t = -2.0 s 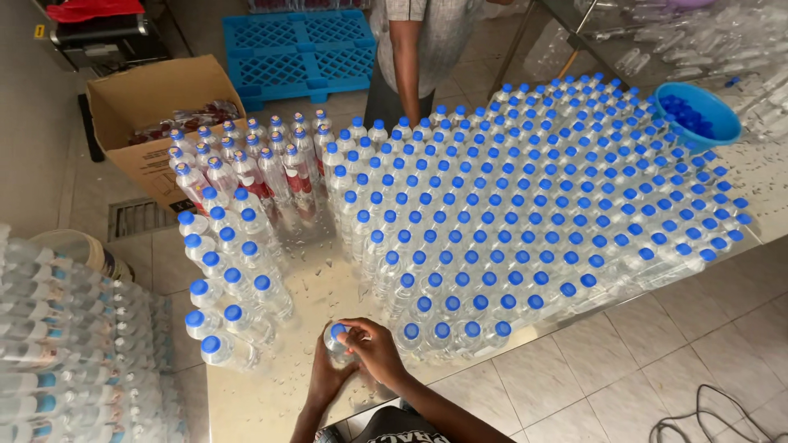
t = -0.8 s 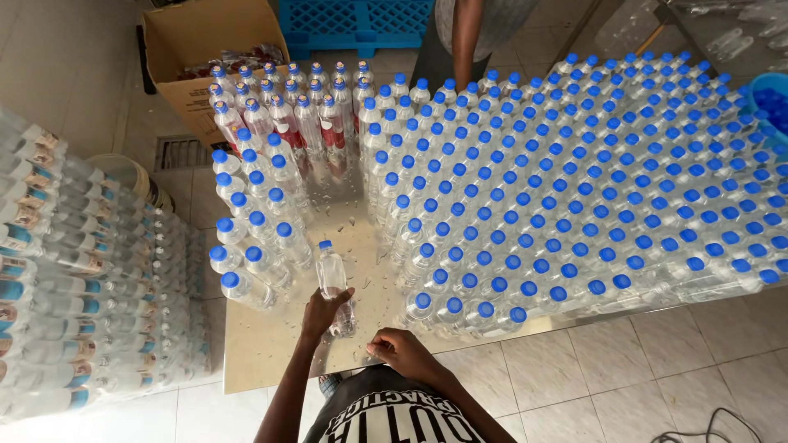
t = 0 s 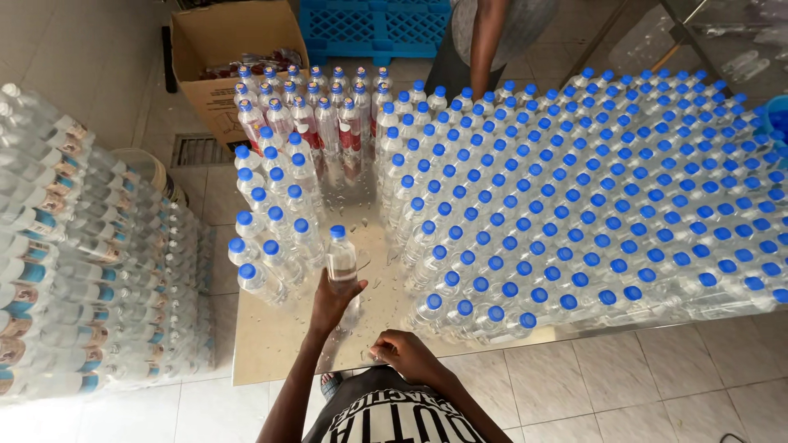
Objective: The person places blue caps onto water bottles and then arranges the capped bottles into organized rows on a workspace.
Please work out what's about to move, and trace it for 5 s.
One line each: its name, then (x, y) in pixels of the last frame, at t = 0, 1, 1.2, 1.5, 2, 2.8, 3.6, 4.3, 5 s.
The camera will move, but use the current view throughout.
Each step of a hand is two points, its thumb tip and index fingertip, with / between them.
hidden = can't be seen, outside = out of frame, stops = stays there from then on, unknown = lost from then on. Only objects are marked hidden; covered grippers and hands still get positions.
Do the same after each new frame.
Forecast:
clear water bottle with blue cap: (342, 265) (329, 273) (334, 273) (359, 312) (372, 325) (373, 355) (360, 321) (332, 307) (301, 267)
left hand: (366, 284)/(341, 269) (359, 291)/(332, 268) (363, 296)/(328, 264) (370, 330)/(354, 293) (371, 347)/(366, 308) (372, 375)/(382, 349) (333, 348)/(333, 311) (335, 326)/(309, 300) (281, 327)/(254, 313)
right hand: (373, 349)/(377, 357) (377, 353)/(377, 359) (382, 338)/(379, 334) (398, 326)/(388, 297) (404, 332)/(415, 320) (415, 396)/(419, 347) (392, 289)/(400, 311) (309, 290)/(320, 287) (274, 289)/(282, 259)

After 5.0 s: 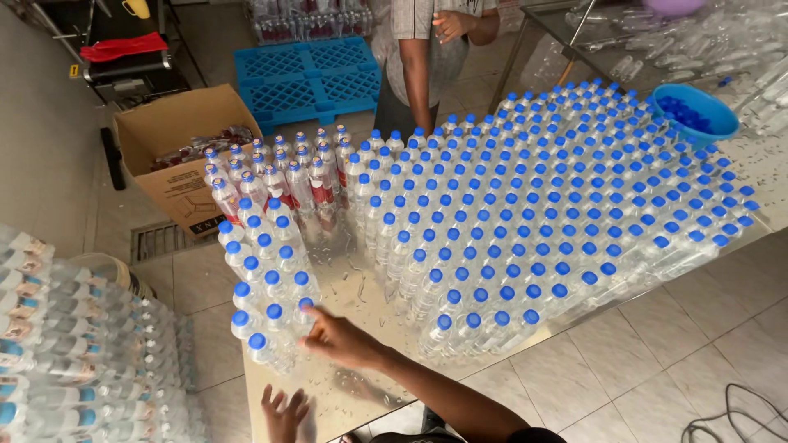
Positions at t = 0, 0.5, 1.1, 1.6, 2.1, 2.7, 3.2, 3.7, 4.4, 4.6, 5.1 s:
clear water bottle with blue cap: (437, 338) (437, 338) (437, 338) (435, 334) (412, 335) (385, 329) (374, 337) (393, 368) (420, 381) (426, 386) (427, 403)

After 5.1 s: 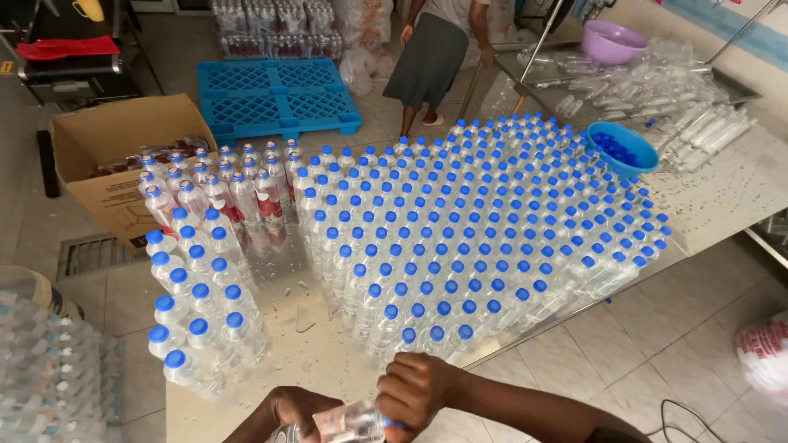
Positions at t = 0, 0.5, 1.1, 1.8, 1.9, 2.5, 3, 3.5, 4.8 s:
clear water bottle with blue cap: (348, 425) (335, 409) (248, 390) (225, 360) stops
clear water bottle with blue cap: (404, 347) (404, 347) (404, 347) (404, 347) (404, 347) (404, 347) (404, 347) (393, 351) (310, 361)
left hand: (313, 441)/(349, 442) outside/(310, 409) (278, 401)/(240, 378) (269, 390)/(283, 381) (297, 387)/(304, 377) unknown
right hand: (386, 434)/(392, 401) (357, 370)/(377, 376) (239, 379)/(245, 364) (283, 395)/(282, 422) (325, 399)/(318, 394) unknown

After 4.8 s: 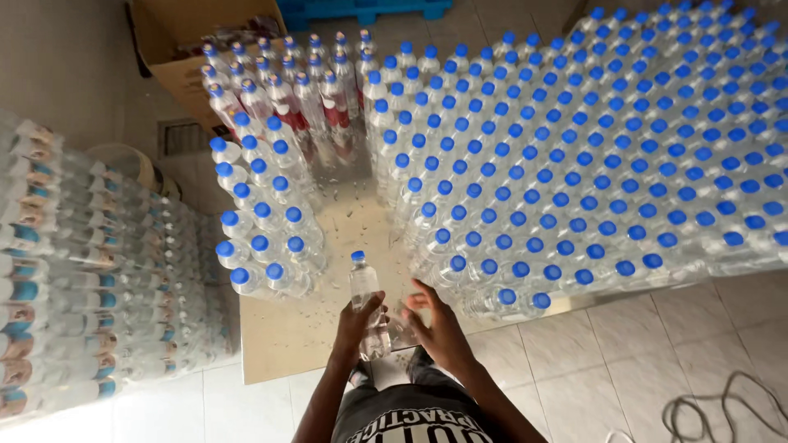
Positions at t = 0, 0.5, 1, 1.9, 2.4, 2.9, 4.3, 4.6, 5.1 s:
clear water bottle with blue cap: (368, 304) (371, 299) (371, 271) (394, 299) (404, 323) (375, 359) (255, 322) (268, 316) (272, 315)
left hand: (383, 295)/(383, 298) (388, 296)/(386, 296) (396, 299)/(376, 265) (406, 336)/(394, 281) (399, 354)/(402, 313) (352, 389)/(389, 356) (278, 320)/(230, 294) (285, 331)/(238, 286) (215, 242)/(239, 220)
right hand: (405, 315)/(413, 282) (408, 331)/(405, 316) (425, 288)/(415, 262) (431, 295)/(432, 267) (430, 307)/(459, 322) (405, 358)/(432, 347) (251, 332)/(247, 315) (329, 309)/(326, 295) (287, 355)/(279, 332)

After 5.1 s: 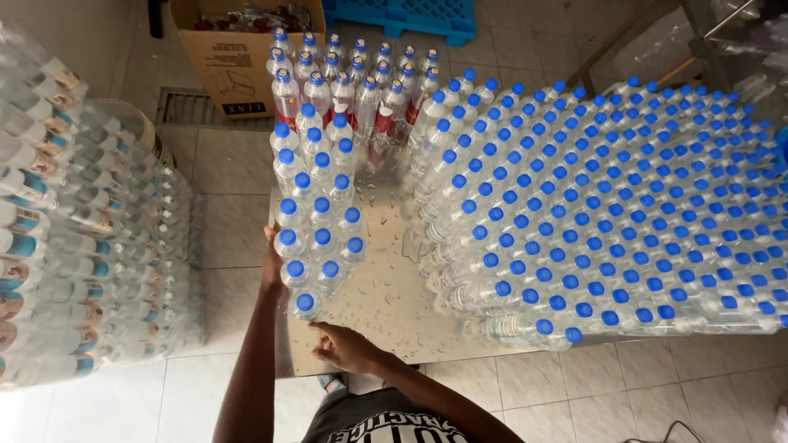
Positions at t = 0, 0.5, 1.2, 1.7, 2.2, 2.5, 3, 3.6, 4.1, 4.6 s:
clear water bottle with blue cap: (351, 258) (360, 255) (362, 255) (370, 253) (376, 254) (371, 250) stops
clear water bottle with blue cap: (329, 281) (336, 280) (339, 274) (346, 272) (353, 272) (348, 263) stops
clear water bottle with blue cap: (307, 309) (317, 312) (328, 310) (336, 303) (343, 306) (344, 296) stops
clear water bottle with blue cap: (520, 329) (520, 329) (520, 329) (520, 329) (520, 329) (520, 329) (527, 310) (484, 292) (509, 327) (527, 369)
bunch of blue-capped water bottles: (315, 197) (321, 201) (323, 198) (334, 193) (340, 191) stops
left hand: (270, 227)/(290, 208) (252, 213)/(263, 192) (282, 151)/(294, 130) (295, 150)/(298, 136) (296, 152)/(303, 140) (280, 170)/(282, 160) (275, 352)/(296, 354) (488, 323)/(451, 261) (486, 336)/(491, 293) (523, 398)/(527, 330)
right hand: (315, 352)/(307, 327) (307, 335)/(342, 334) (315, 323)/(324, 325) (321, 314)/(338, 325) (317, 311)/(343, 323) (333, 320)/(354, 325) (494, 267)/(499, 261) (483, 289)/(486, 275) (534, 311)/(550, 317) (555, 367)/(558, 352)

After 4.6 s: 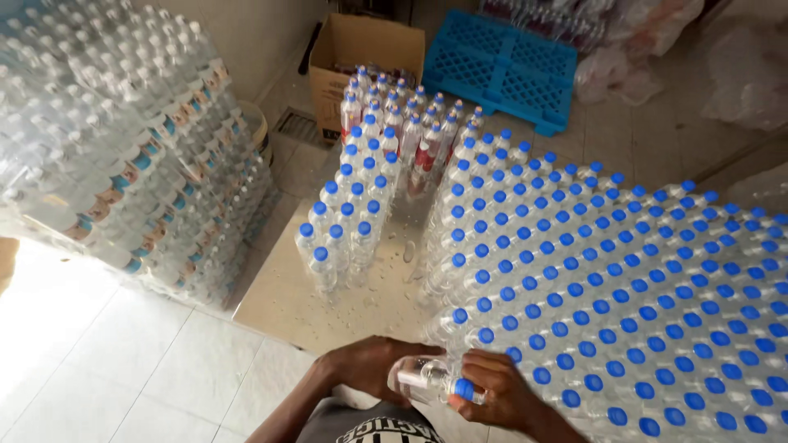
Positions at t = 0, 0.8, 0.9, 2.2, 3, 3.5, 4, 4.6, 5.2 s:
clear water bottle with blue cap: (425, 379) (363, 368) (360, 359) (287, 282) stops
clear water bottle with blue cap: (446, 327) (446, 327) (446, 327) (449, 335) (404, 332) (393, 333) (403, 349) (404, 363) (377, 344)
left hand: (409, 404)/(444, 347) (328, 390)/(368, 389) (332, 379)/(373, 377) (307, 296)/(288, 266) (380, 370)/(374, 299) (389, 352)/(402, 305) (391, 372)/(415, 327) (372, 391)/(415, 343) (347, 353)/(376, 368)
right hand: (455, 391)/(472, 388) (398, 384)/(424, 382) (406, 354)/(428, 370) (441, 319)/(449, 307) (403, 331)/(411, 319) (423, 343)/(423, 319) (436, 365)/(441, 346) (441, 358)/(442, 370) (421, 318)/(435, 336)

